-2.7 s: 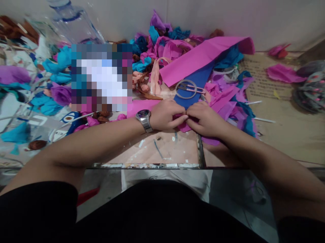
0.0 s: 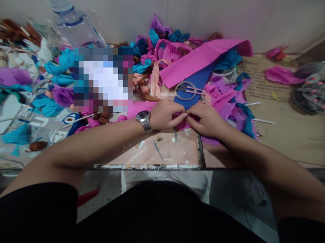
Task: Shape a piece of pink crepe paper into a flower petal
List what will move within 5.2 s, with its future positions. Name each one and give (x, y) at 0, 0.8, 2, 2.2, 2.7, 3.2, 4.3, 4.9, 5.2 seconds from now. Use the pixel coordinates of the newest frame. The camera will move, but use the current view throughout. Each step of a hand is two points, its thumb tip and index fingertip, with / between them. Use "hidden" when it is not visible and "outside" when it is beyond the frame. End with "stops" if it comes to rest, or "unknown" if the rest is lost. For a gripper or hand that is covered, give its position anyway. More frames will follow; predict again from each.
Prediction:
left hand: (187, 115)/(181, 118) (181, 111)/(183, 111) (184, 111)/(185, 109) (185, 110)/(185, 110) (186, 114)/(184, 112) (184, 114)/(181, 116) (186, 117)/(177, 121) stops
right hand: (185, 118)/(186, 120) (188, 111)/(187, 111) (191, 110)/(187, 111) (191, 110)/(187, 112) (192, 110)/(187, 113) (190, 111)/(185, 112) (188, 116)/(184, 117) (185, 118)/(184, 119) (186, 118)/(184, 120)

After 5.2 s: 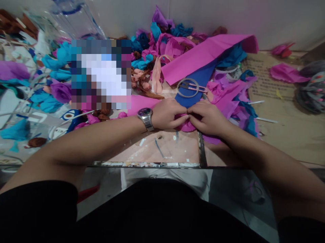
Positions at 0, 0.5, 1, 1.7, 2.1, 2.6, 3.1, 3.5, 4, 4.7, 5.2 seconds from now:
left hand: (189, 117)/(179, 120) (189, 117)/(180, 120) (189, 117)/(180, 120) (187, 111)/(177, 116) (187, 112)/(181, 114) (185, 112)/(183, 114) (189, 114)/(182, 116) (189, 114)/(181, 117) stops

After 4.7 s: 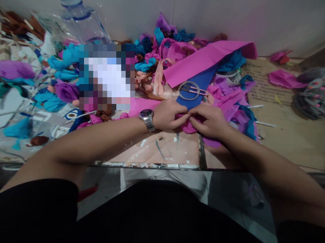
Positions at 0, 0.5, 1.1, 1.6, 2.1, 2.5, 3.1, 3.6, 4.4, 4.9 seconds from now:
left hand: (190, 116)/(181, 119) (189, 117)/(181, 120) (189, 117)/(180, 120) (189, 118)/(181, 121) (189, 119)/(181, 121) (189, 119)/(180, 122) (189, 115)/(183, 118) (187, 115)/(182, 117) (181, 110)/(187, 110) (183, 113)/(184, 114)

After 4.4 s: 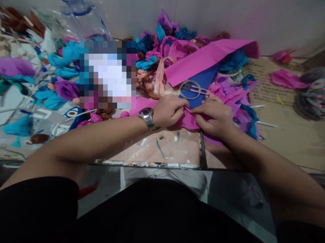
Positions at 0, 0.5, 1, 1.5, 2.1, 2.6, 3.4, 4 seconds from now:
pink crepe paper strip: (189, 119) (190, 120) (190, 120) (187, 121) (186, 125) stops
left hand: (182, 109)/(188, 109) (184, 112)/(185, 114) (183, 112)/(184, 113) (182, 111)/(184, 113) (183, 114)/(186, 117) (183, 114)/(186, 117) (183, 115)/(185, 118) (183, 117)/(186, 119)
right hand: (194, 114)/(189, 115) (194, 114)/(188, 115) (194, 114)/(188, 115) (192, 117)/(184, 118) (188, 121)/(184, 123) (188, 121)/(184, 123) (188, 122)/(184, 124) (187, 123)/(185, 125)

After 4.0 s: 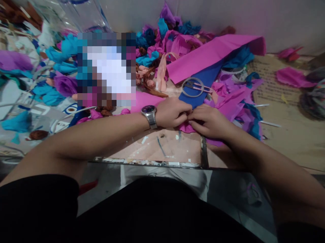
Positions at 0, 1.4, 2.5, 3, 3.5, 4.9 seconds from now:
pink crepe paper strip: (187, 126) (187, 127) (192, 118) (193, 118) (194, 118) (190, 124)
left hand: (185, 115)/(187, 118) (185, 115)/(187, 117) (192, 110)/(186, 113) (193, 109)/(188, 110) (194, 111)/(191, 110) (193, 112)/(186, 116)
right hand: (189, 121)/(187, 124) (188, 121)/(186, 124) (194, 111)/(192, 110) (194, 110)/(193, 110) (195, 109)/(194, 109) (191, 117)/(189, 118)

